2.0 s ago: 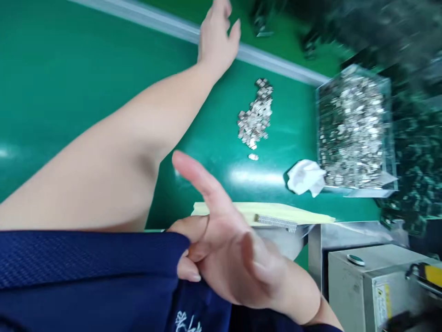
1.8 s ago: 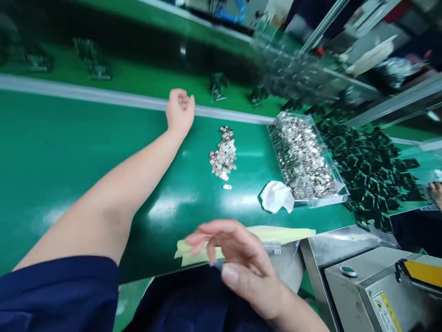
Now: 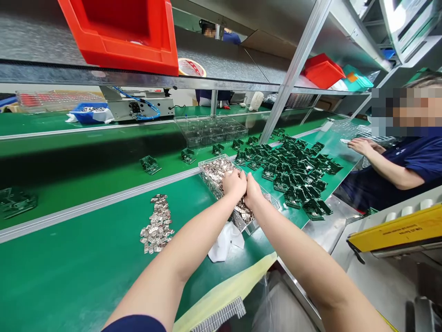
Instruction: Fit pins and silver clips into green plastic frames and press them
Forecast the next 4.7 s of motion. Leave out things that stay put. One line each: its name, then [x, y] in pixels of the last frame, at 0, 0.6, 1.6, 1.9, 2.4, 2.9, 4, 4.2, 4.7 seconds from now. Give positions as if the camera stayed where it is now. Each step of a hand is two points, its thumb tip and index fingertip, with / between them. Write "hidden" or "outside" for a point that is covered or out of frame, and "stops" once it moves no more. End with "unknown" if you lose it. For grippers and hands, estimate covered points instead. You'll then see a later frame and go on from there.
handful of silver clips: [243, 182] [241, 174] [166, 206] [169, 207] [175, 208] [182, 215] hidden hidden hidden
left hand: [243, 172]/[240, 175] [237, 163]/[239, 166] [165, 198]/[168, 198] [169, 198]/[172, 201] [177, 199]/[180, 202] [182, 206]/[184, 206] [219, 175]/[220, 171] [230, 170]/[225, 167] [237, 169]/[231, 172]

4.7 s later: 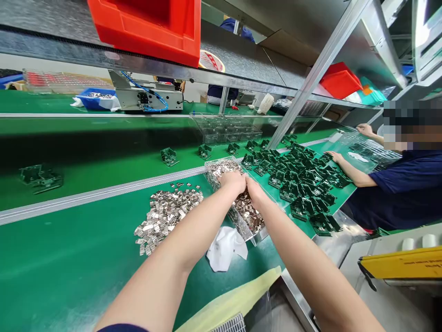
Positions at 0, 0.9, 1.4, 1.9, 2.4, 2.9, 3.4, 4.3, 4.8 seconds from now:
handful of silver clips: [244, 184] [241, 173] [203, 183] [206, 189] [201, 203] hidden hidden hidden hidden
left hand: [245, 173]/[238, 175] [241, 165]/[243, 166] [205, 174]/[207, 176] [207, 181]/[207, 186] [204, 187]/[204, 190] [164, 256]/[162, 207] [187, 227]/[184, 195] [187, 188]/[191, 185] [168, 176]/[176, 179]
right hand: [246, 175]/[240, 177] [245, 167]/[246, 169] [210, 175]/[208, 180] [212, 185]/[208, 188] [213, 190]/[213, 185] [172, 236]/[174, 207] [181, 222]/[181, 197] [168, 233]/[167, 226] [200, 194]/[202, 195]

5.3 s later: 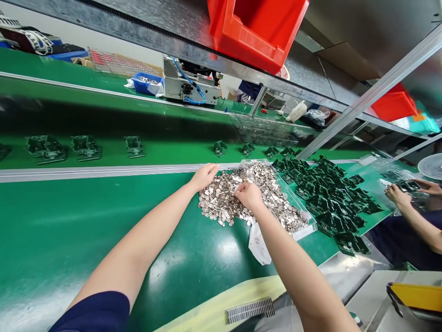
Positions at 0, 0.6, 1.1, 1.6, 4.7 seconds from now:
green plastic frame: [134, 147] [134, 147] [134, 147] hidden [196, 226]
left hand: [220, 167]/[222, 169] [239, 166]/[239, 172] [233, 178]/[234, 179] [241, 196]/[239, 197] [181, 220]/[173, 195]
right hand: [238, 193]/[237, 194] [236, 191]/[237, 190] [241, 193]/[242, 199] [249, 207]/[247, 201] [296, 293]/[290, 288]

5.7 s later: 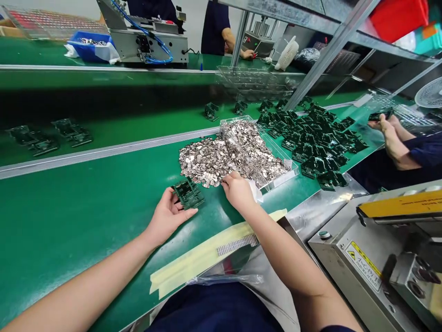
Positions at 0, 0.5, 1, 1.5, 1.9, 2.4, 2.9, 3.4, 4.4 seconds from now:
green plastic frame: [188, 195] [190, 194] [190, 196] [190, 196] [229, 221] [238, 232] [233, 233] [251, 246] [259, 225]
left hand: [198, 208]/[184, 195] [197, 208]/[186, 193] [198, 209]/[186, 193] [197, 210]/[186, 191] [228, 233]/[224, 211] [236, 239]/[234, 221] [233, 235]/[229, 219] [251, 250]/[246, 230] [254, 230]/[256, 213]
right hand: [224, 183]/[221, 184] [220, 186]/[219, 183] [222, 181]/[220, 178] [226, 183]/[226, 187] [239, 230]/[237, 230] [243, 235]/[242, 239] [239, 233]/[239, 236] [261, 250]/[262, 251] [245, 245]/[238, 256]

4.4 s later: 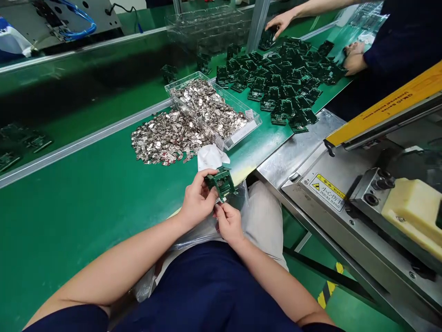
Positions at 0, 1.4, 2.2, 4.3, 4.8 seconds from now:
green plastic frame: [221, 184] [215, 182] [254, 196] outside hidden
green plastic frame: outside outside outside [293, 210] [121, 75]
left hand: [217, 189]/[216, 173] [212, 188]/[206, 174] [252, 201]/[248, 183] [290, 226]/[308, 210] [131, 77]/[117, 67]
right hand: [216, 206]/[214, 216] [217, 185]/[216, 187] [259, 197]/[263, 180] unknown

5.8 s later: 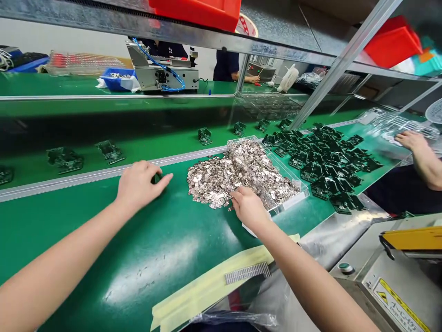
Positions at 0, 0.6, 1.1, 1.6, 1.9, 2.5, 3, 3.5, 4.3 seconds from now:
green plastic frame: [155, 177] [155, 223] [227, 237] [231, 248] [231, 247] [231, 252] [243, 272] [281, 256] [276, 250]
small silver clip: hidden hidden hidden hidden hidden hidden hidden [267, 271] [277, 272]
left hand: [171, 175]/[161, 175] [162, 233]/[151, 207] [238, 251]/[224, 224] [238, 257]/[230, 232] [234, 254]/[230, 234] [230, 250]/[229, 237] [243, 271]/[243, 255] [286, 262]/[269, 242] [278, 253]/[266, 237]
right hand: [236, 200]/[231, 201] [236, 197]/[233, 200] [248, 249]/[246, 249] [237, 247]/[245, 242] [237, 247]/[247, 246] [236, 252]/[243, 247] [249, 274]/[263, 280] [268, 281]/[261, 283] [246, 284]/[247, 301]

